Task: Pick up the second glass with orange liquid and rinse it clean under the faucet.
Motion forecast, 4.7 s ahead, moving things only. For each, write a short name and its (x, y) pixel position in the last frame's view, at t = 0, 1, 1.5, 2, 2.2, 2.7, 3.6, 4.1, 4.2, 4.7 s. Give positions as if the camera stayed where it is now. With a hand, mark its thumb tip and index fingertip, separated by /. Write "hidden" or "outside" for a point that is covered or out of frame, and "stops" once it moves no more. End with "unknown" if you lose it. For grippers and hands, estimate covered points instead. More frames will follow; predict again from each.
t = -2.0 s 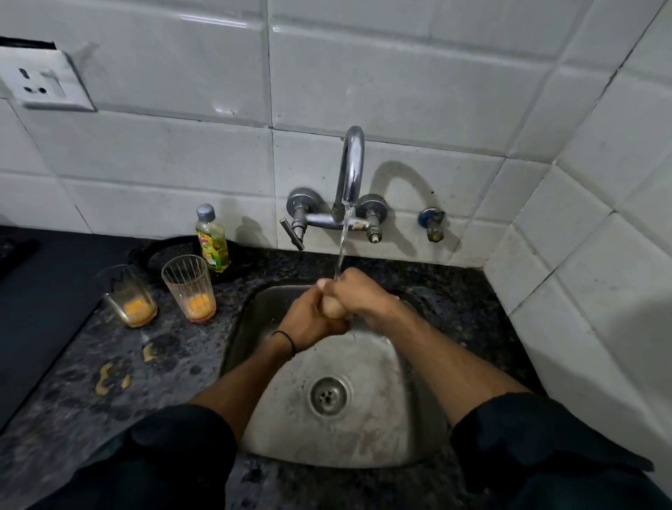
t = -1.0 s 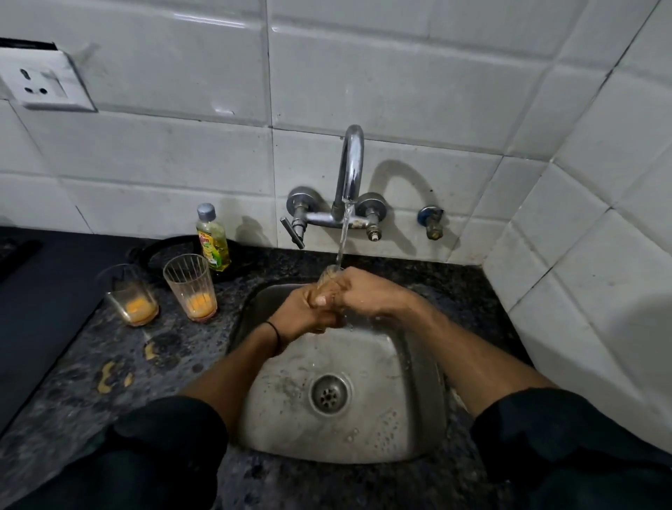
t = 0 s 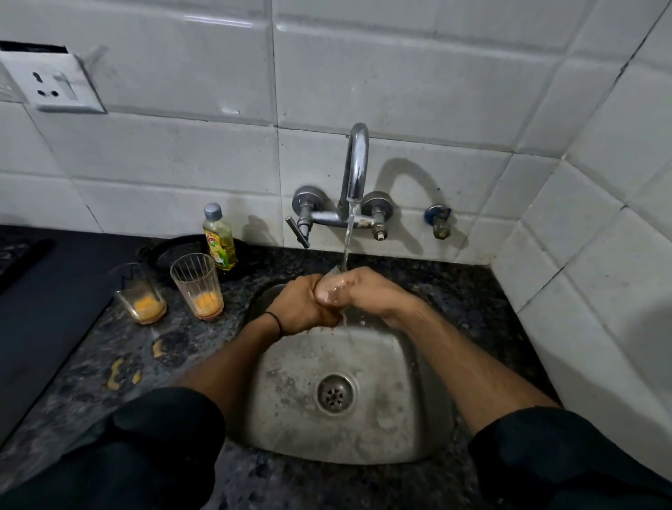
clear drinking glass: (331, 288) (333, 291) (324, 286) (349, 293) (342, 286) (328, 284) (332, 276) (330, 318) (329, 311) (333, 299)
left hand: (343, 320)/(335, 297) (346, 323)/(339, 290) (340, 294)/(333, 267) (360, 269)/(360, 281) (340, 254)/(345, 267) (332, 269)/(340, 275) (336, 252)/(347, 269) (350, 331)/(349, 305) (348, 329)/(347, 311) (324, 331)/(331, 310)
right hand: (319, 299)/(324, 307) (319, 294)/(320, 301) (342, 263)/(331, 277) (358, 298)/(352, 297) (359, 279)/(335, 289) (336, 263)/(318, 279) (338, 263)/(321, 278) (343, 265)/(340, 293) (341, 265)/(337, 293) (332, 292)/(317, 298)

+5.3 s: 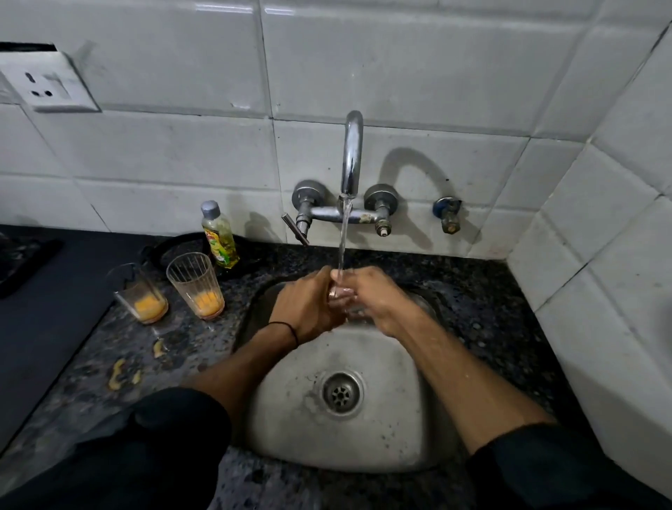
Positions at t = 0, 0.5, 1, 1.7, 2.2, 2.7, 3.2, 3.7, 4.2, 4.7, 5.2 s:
clear drinking glass: (340, 294) (323, 289) (331, 283) (348, 294) (339, 299) (328, 285) (322, 295) (331, 275) (317, 275) (334, 293) (325, 286)
left hand: (347, 312)/(335, 283) (351, 305)/(336, 291) (345, 314)/(343, 287) (372, 295)/(368, 271) (338, 252)/(346, 282) (307, 273)/(337, 286) (296, 241)/(291, 228) (311, 272)/(334, 277) (343, 305)/(338, 288) (311, 240)/(292, 231) (295, 238)/(302, 210)
right hand: (327, 274)/(327, 290) (321, 288)/(321, 297) (327, 296)/(325, 304) (341, 291)/(340, 301) (352, 279)/(343, 287) (311, 295)/(324, 282) (319, 311)/(326, 284) (315, 279)/(331, 252) (305, 281)/(319, 266) (320, 302)/(329, 302) (313, 287)/(326, 300)

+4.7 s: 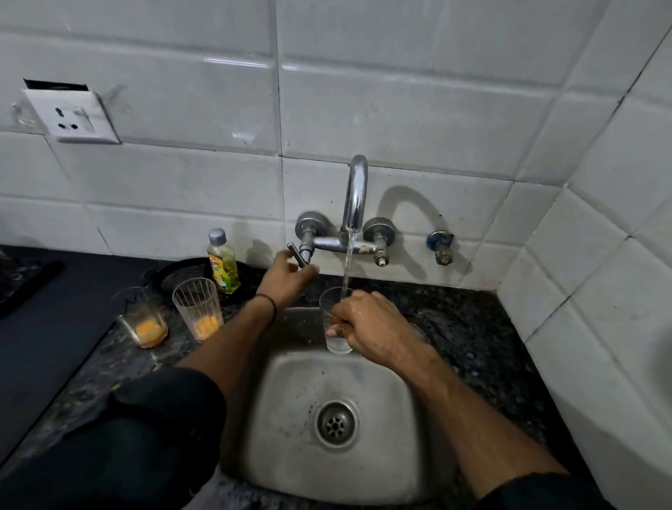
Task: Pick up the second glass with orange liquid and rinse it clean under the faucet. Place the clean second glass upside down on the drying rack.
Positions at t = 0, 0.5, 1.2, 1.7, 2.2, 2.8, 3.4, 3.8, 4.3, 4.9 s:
clear drinking glass: (337, 320) (329, 313) (332, 316) (337, 325) (342, 325) (341, 331) (312, 359) (182, 312) outside outside
left hand: (314, 268)/(296, 260) (299, 266)/(306, 239) (333, 344)/(328, 299) (351, 337)/(348, 295) (358, 339)/(355, 294) (354, 346)/(353, 300) (320, 361)/(321, 326) (101, 312)/(122, 311) outside outside
right hand: (323, 328)/(331, 329) (317, 314)/(330, 326) (360, 294)/(352, 309) (360, 330)/(349, 318) (339, 354)/(347, 315) (336, 358)/(340, 323) (302, 383)/(310, 344) (165, 322)/(172, 320) outside outside

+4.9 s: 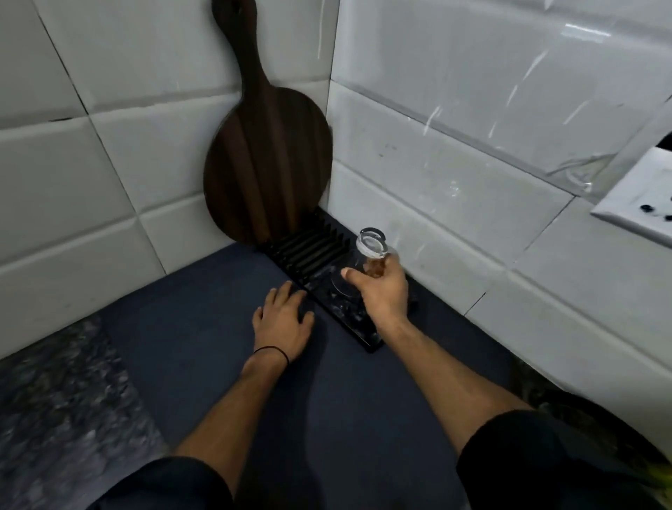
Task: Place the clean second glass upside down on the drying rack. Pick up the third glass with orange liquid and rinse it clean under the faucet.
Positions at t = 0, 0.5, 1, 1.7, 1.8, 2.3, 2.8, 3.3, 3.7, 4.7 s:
clear drinking glass: (364, 263) (349, 276) (347, 277) (347, 277) (347, 277) (347, 277) (347, 277) (347, 277) hidden hidden
left hand: (310, 310)/(303, 289) (313, 315)/(304, 289) (315, 327)/(306, 299) outside outside outside outside outside outside outside
right hand: (344, 270)/(365, 259) (329, 288)/(350, 270) (346, 299)/(372, 274) outside outside outside outside unknown

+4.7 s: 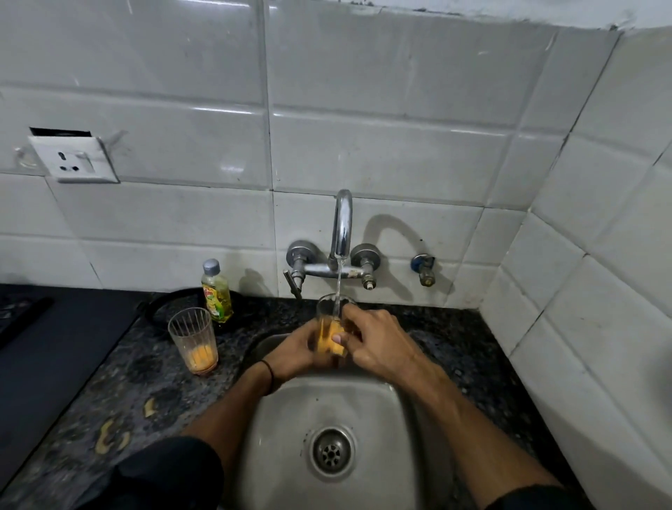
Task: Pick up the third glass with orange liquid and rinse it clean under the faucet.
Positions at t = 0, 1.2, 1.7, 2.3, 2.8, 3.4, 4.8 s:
left hand: (339, 369)/(342, 333) (338, 359)/(335, 329) (335, 349)/(327, 331) (344, 346)/(333, 321) (344, 353)/(334, 329) (332, 363)/(334, 340) (342, 366)/(340, 347)
right hand: (335, 336)/(344, 326) (317, 332)/(329, 343) (310, 332)/(306, 332) (302, 305)/(316, 330) (305, 319)/(319, 339) (309, 346)/(320, 356) (320, 339)/(330, 350)

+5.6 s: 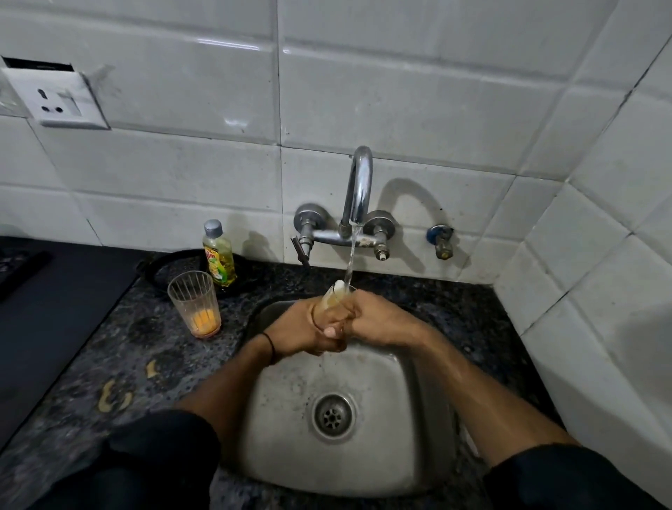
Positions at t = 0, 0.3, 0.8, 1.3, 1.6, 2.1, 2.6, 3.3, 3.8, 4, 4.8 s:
smooth clear drinking glass: (333, 304) (342, 320) (341, 315) (339, 315) (338, 332) (336, 313) (335, 298) (336, 318) (333, 296) (333, 297) (342, 307)
left hand: (345, 346)/(342, 319) (349, 343)/(344, 308) (351, 337)/(346, 301) (337, 292)/(355, 294) (357, 349)/(353, 342) (351, 332)/(338, 306) (349, 320)/(334, 295) (357, 339)/(355, 320) (347, 324)/(334, 303) (356, 319)/(343, 299) (337, 272)/(358, 287)
right hand: (325, 332)/(338, 333) (326, 292)/(324, 309) (345, 287)/(342, 302) (359, 296)/(341, 308) (337, 288)/(336, 315) (325, 284)/(330, 310) (321, 274)/(325, 300) (333, 277)/(336, 304) (323, 275)/(325, 294) (328, 260)/(333, 283) (348, 261)/(343, 269)

